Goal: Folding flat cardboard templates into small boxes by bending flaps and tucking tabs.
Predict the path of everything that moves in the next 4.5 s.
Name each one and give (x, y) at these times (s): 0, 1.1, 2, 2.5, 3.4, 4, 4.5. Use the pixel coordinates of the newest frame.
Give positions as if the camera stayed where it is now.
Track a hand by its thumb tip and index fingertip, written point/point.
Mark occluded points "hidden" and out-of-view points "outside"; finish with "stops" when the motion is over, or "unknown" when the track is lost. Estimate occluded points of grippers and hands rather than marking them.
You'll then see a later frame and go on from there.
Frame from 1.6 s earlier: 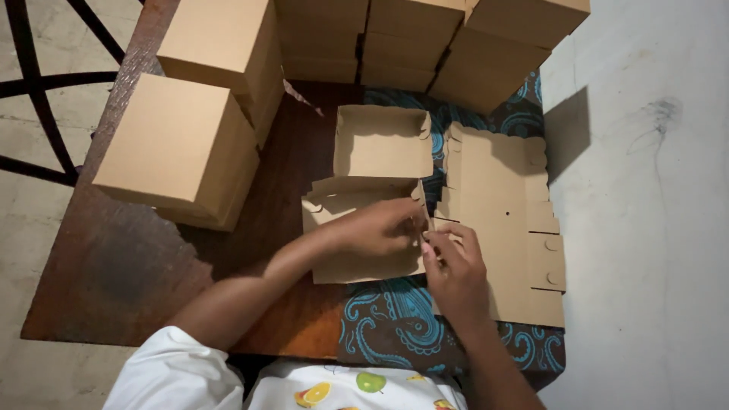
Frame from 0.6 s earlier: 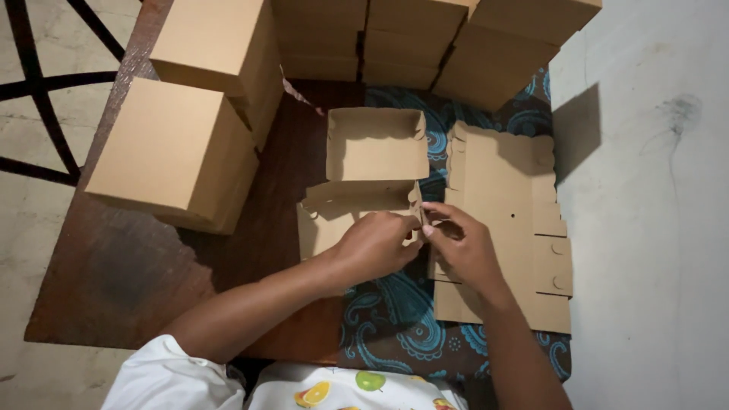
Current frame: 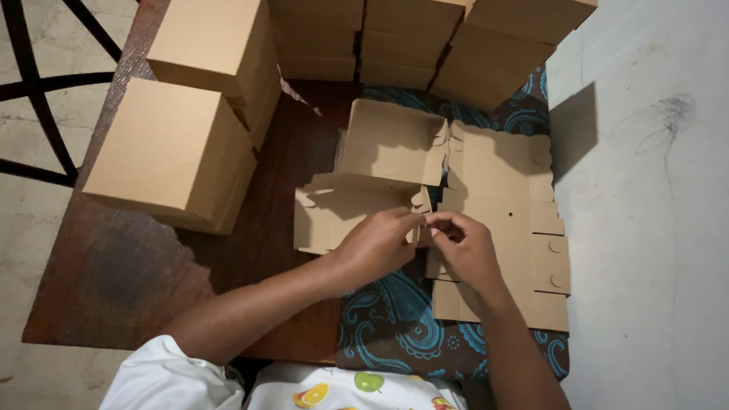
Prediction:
small brown cardboard box: (376, 182) (381, 185) (382, 183) (380, 181) (379, 184) (396, 181) (393, 186)
left hand: (410, 246)/(422, 228) (419, 247)/(424, 236) (417, 245)/(425, 229) (421, 246)/(428, 234) (420, 247)/(427, 232) (370, 216)/(366, 213) (331, 191)/(328, 168)
right hand: (433, 232)/(425, 219) (426, 235)/(427, 219) (428, 238)/(436, 209) (433, 235)/(441, 207) (426, 234)/(428, 223) (440, 241)/(440, 209) (439, 246)/(431, 215)

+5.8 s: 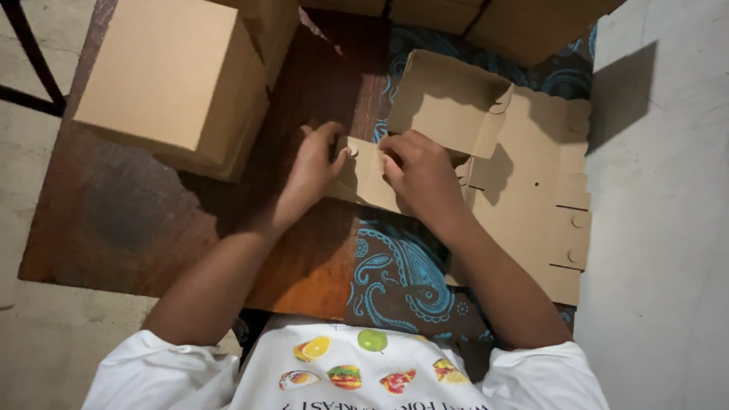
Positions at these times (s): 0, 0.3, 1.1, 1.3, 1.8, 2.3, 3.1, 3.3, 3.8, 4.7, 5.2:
left hand: (348, 149)/(342, 127) (350, 151)/(351, 128) (366, 151)/(363, 131) (371, 149)/(366, 131) (365, 144)/(362, 135) (376, 144)/(373, 139) (366, 176)/(353, 177) (360, 176)/(354, 185) (365, 178)/(364, 184) (379, 190)/(370, 191) (379, 192)/(370, 194)
right hand: (383, 157)/(379, 149) (385, 159)/(383, 142) (384, 152)/(382, 140) (380, 155)/(381, 137) (377, 159)/(380, 136) (381, 155)/(383, 130) (359, 224)/(370, 183) (379, 206)/(377, 177) (384, 194)/(371, 181) (384, 199)/(384, 194) (386, 203)/(378, 189)

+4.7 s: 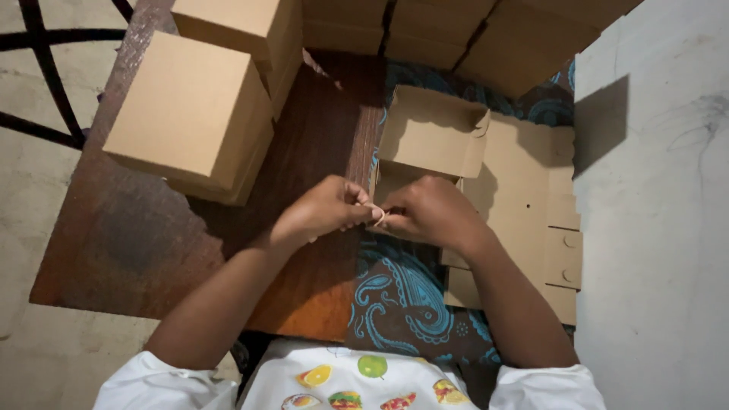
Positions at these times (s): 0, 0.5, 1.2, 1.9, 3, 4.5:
small brown cardboard box: (426, 165) (427, 169) (428, 168) (430, 167) (426, 171) (420, 196)
left hand: (378, 213)/(370, 215) (378, 216)/(370, 218) (381, 212)/(372, 213) (371, 212)/(371, 209) (371, 213)/(361, 225) (368, 192)/(386, 179)
right hand: (383, 222)/(382, 217) (385, 226)/(377, 213) (382, 227)/(376, 206) (391, 218)/(386, 205) (420, 204)/(418, 194) (472, 209)/(463, 184)

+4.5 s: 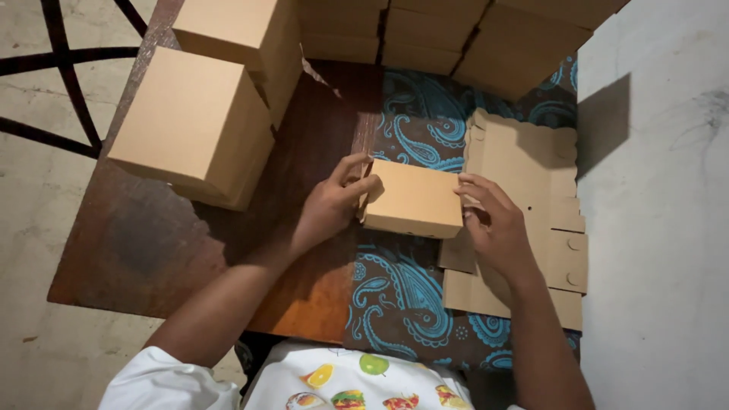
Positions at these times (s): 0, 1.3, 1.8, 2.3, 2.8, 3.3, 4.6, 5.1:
left hand: (363, 195)/(380, 182) (385, 239)/(385, 187) (383, 231)/(385, 187) (378, 216)/(386, 185) (380, 237)/(386, 185) (374, 245)/(386, 194) (370, 193)/(372, 164) (372, 196)/(375, 174)
right hand: (466, 211)/(455, 185) (452, 245)/(439, 215) (449, 224)/(447, 209) (447, 220)/(454, 191) (449, 221)/(455, 189) (430, 242)/(445, 202) unknown

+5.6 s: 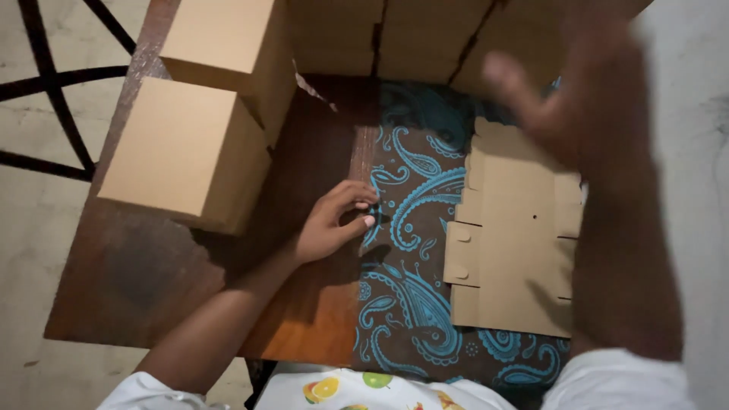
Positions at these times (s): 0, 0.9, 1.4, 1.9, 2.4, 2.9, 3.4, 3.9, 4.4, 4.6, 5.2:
flat cardboard box template: (524, 225) (524, 225) (536, 220) (585, 236) (435, 242) (392, 220) (395, 217) (397, 227) (394, 229) (394, 230) (392, 240)
left hand: (370, 218)/(378, 204) (373, 223)/(380, 210) (417, 256)/(429, 234) (448, 259)/(465, 233) (365, 137)/(396, 152) (359, 156)/(364, 120) (369, 132)/(364, 125) (377, 134)/(375, 133) (371, 136)/(373, 134) (373, 137)/(374, 135) (375, 138)/(367, 140)

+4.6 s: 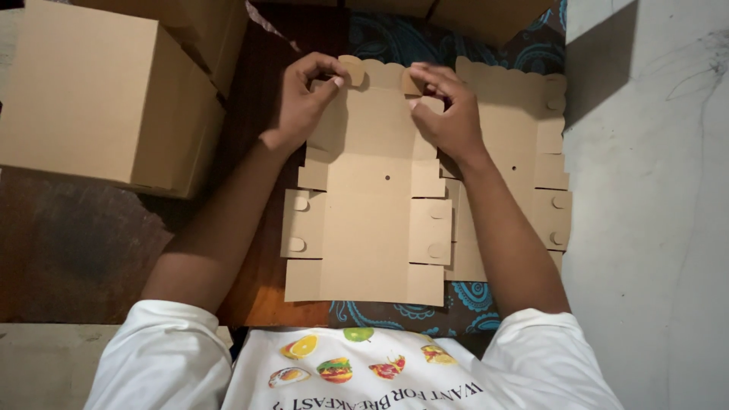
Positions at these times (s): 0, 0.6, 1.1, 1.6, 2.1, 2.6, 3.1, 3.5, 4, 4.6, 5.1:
flat cardboard box template: (370, 184) (368, 195) (368, 193) (371, 161) (381, 157) (383, 168) (379, 155) (377, 156) (375, 161) (374, 150) (385, 140)
left hand: (344, 78)/(345, 75) (346, 79)/(337, 81) (332, 87)/(339, 70) (339, 77)/(329, 76) (322, 64)/(325, 88) (361, 103)/(359, 97) (366, 114)/(349, 108) (361, 106)/(341, 117) (350, 90)/(339, 109) (324, 72)/(327, 77) (335, 115)/(324, 112)
right hand: (413, 102)/(410, 71) (420, 88)/(421, 85) (423, 97)/(419, 74) (469, 66)/(473, 67) (426, 90)/(450, 70) (421, 94)/(432, 89) (415, 101)/(433, 109) (408, 119)/(429, 129) (420, 93)/(432, 128) (440, 87)/(458, 60) (459, 94)/(459, 95)

